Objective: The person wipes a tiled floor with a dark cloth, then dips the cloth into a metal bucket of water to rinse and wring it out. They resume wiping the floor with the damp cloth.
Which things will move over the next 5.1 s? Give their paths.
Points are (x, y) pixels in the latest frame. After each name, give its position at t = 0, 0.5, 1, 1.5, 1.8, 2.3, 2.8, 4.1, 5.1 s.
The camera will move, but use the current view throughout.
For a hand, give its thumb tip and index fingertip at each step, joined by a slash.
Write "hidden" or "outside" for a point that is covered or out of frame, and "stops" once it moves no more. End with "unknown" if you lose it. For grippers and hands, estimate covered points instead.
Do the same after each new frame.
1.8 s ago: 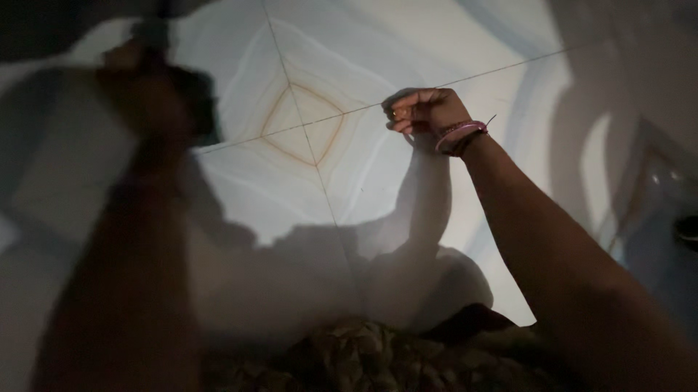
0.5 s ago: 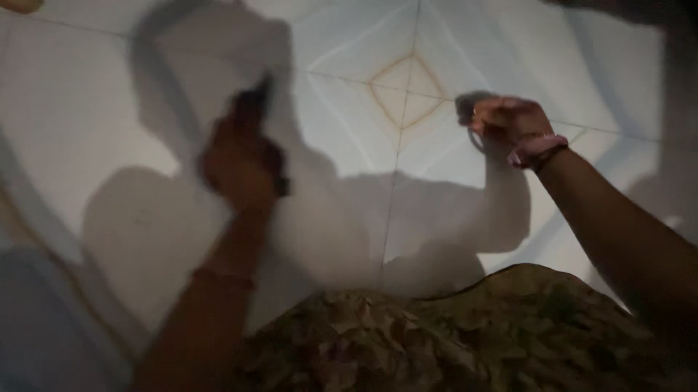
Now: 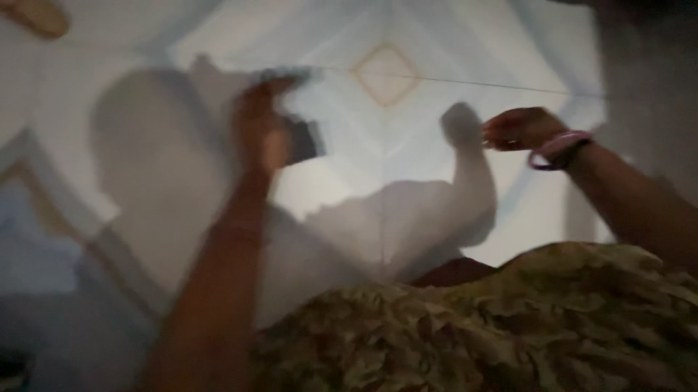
dark green cloth: (297, 131) (337, 174) (335, 106) (442, 118) (435, 152) (334, 186) (467, 139) (236, 121) (305, 131)
left hand: (283, 109)/(283, 82) (329, 169)/(316, 163) (328, 81)/(321, 67) (425, 99)/(440, 95) (427, 120)/(445, 113) (346, 211)/(320, 164) (443, 154)/(462, 137) (207, 106)/(231, 98) (323, 157)/(304, 136)
right hand: (503, 123)/(494, 126) (496, 166)/(488, 166) (492, 158)/(488, 157) (495, 153)/(489, 155) (497, 154)/(490, 154) (499, 153)/(498, 152) (498, 151)/(495, 149) (474, 152)/(467, 151) (456, 166)/(447, 165)

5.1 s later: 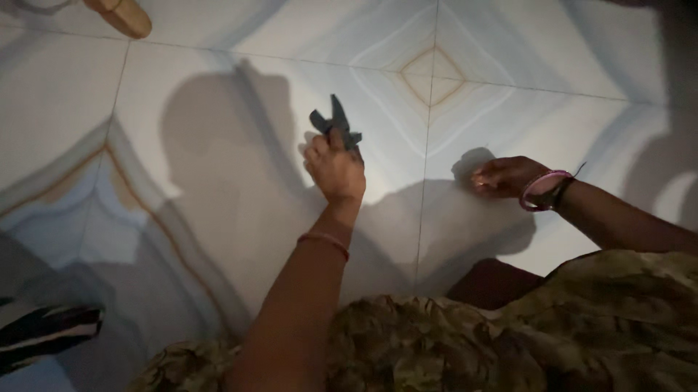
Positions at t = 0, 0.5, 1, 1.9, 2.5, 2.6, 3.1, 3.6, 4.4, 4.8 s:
dark green cloth: (337, 127) (360, 153) (339, 133) (278, 130) (424, 173) (416, 169) (386, 128) (203, 181) (322, 198) (296, 225)
left hand: (352, 154)/(336, 132) (357, 188)/(352, 128) (353, 163)/(357, 150) (289, 158)/(285, 148) (418, 161)/(425, 154) (407, 158)/(415, 148) (382, 129)/(373, 126) (215, 199)/(179, 175) outside outside
right hand: (488, 174)/(478, 172) (482, 177)/(473, 176) (477, 174)/(471, 173) (509, 139)/(506, 141) (489, 157)/(468, 139) (477, 166)/(454, 147) (397, 164)/(393, 158) (226, 204)/(213, 196) (314, 177)/(313, 186) (302, 200)/(305, 200)

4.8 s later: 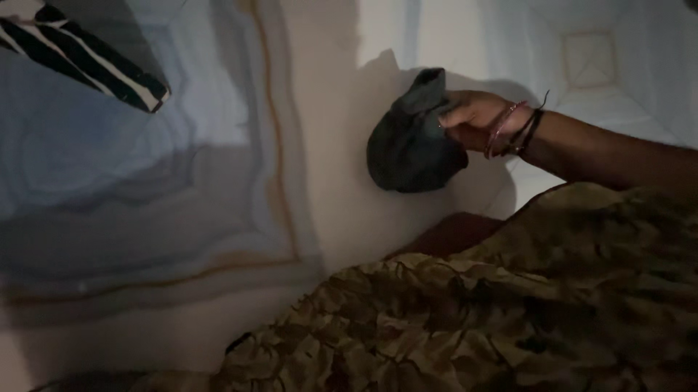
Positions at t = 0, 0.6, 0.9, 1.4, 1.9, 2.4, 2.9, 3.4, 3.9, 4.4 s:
dark green cloth: (414, 142) (477, 145) (506, 105) (360, 39) (365, 91) (429, 91) (477, 124) (466, 139) (486, 85) (484, 117)
metal bucket: hidden (215, 194) (303, 115) (297, 92) (373, 81) (465, 68) (567, 53) stops
left hand: (172, 270)/(153, 268) (270, 108)/(264, 106) (367, 41)/(367, 38) outside (365, 29)/outside (472, 6)/(465, 2) (539, 81)/(539, 79) (460, 110)/(467, 109) (499, 44)/(515, 34) (427, 122)/(435, 116)
right hand: (439, 120)/(434, 125) (514, 122)/(496, 115) (552, 92)/(546, 114) (398, 30)/(380, 1) (404, 90)/(401, 81) (487, 88)/(487, 90) (518, 109)/(514, 107) (486, 131)/(483, 127) (494, 117)/(493, 114) (496, 107)/(493, 102)

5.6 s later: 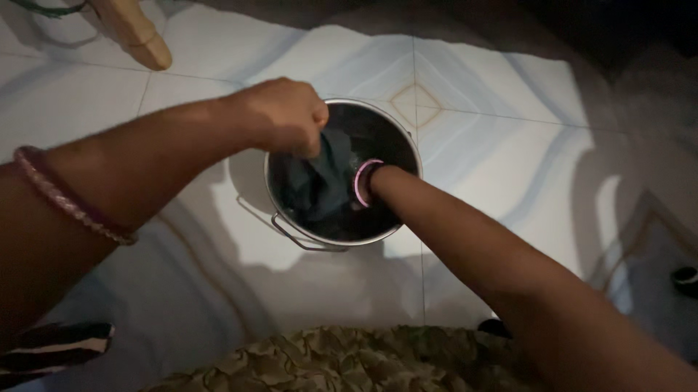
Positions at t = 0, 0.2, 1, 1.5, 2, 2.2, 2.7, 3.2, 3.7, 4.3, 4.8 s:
dark green cloth: (322, 172) (317, 175) (355, 154) (335, 187) (336, 205) (345, 185) (332, 216) (324, 220) (348, 196) (366, 179) (380, 150)
left hand: (300, 152)/(299, 146) (305, 152)/(303, 145) (332, 177)/(347, 78) (325, 175)/(338, 162) (334, 203)/(351, 199) (343, 176)/(368, 162) (330, 219)/(348, 216) (330, 222)/(342, 215) (322, 208)/(335, 197) (347, 183)/(354, 173) (338, 179)/(363, 153)
right hand: (361, 199)/(359, 192) (357, 189)/(355, 177) (365, 144)/(345, 133) (368, 148)/(360, 126) (382, 131)/(367, 115) (380, 128)/(364, 114) (380, 129)/(364, 114) (381, 103)/(357, 121) (370, 105)/(350, 133) (362, 117)/(349, 138) (374, 95)/(341, 126)

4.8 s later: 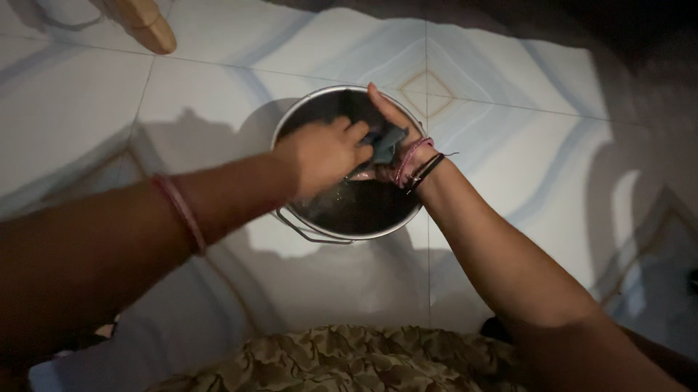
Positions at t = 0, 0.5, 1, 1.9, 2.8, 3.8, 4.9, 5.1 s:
dark green cloth: (377, 147) (357, 152) (356, 154) hidden (369, 160) (365, 185) (379, 165) (380, 169)
left hand: (334, 176)/(360, 150) (370, 161)/(359, 149) (346, 179)/(341, 138) (372, 177)/(381, 174) (319, 203)/(326, 183) (369, 182)/(376, 170) (373, 175)/(364, 170) (363, 178)/(359, 177)
right hand: (370, 90)/(338, 122) (350, 132)/(342, 118) (358, 123)/(351, 126) (356, 130)/(346, 136) (367, 127)/(358, 115) (348, 148)/(336, 141) (376, 91)/(368, 116) (377, 89)/(371, 119)

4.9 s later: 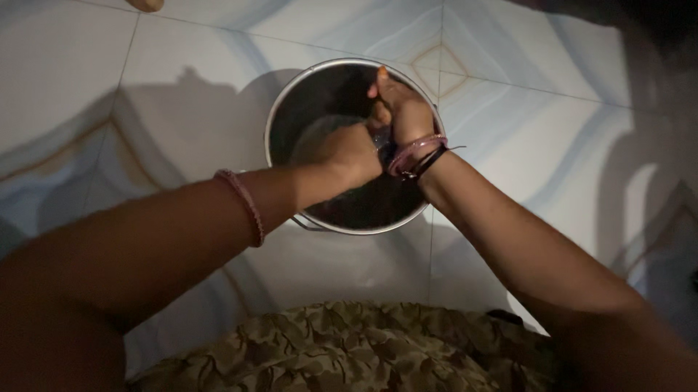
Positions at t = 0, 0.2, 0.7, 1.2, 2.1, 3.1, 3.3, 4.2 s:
dark green cloth: (383, 147) (384, 151) (369, 155) (385, 149) (388, 149) (541, 69) (562, 47) (365, 28)
metal bucket: (353, 147) (353, 147) (353, 147) (353, 147) (353, 147) (525, 39) (546, 28) (509, 34)
left hand: (376, 157)/(367, 152) (365, 160)/(361, 159) (380, 156)/(388, 141) (385, 165)/(378, 150) (377, 181)/(363, 150) (494, 78)/(492, 81) (522, 62)/(521, 65) (327, 3)/outside
right hand: (383, 65)/(373, 93) (384, 63)/(377, 96) (380, 96)/(377, 40) (385, 69)/(362, 54) (382, 90)/(373, 82) (568, 10)/(552, 16) outside/(594, 2) (375, 0)/outside

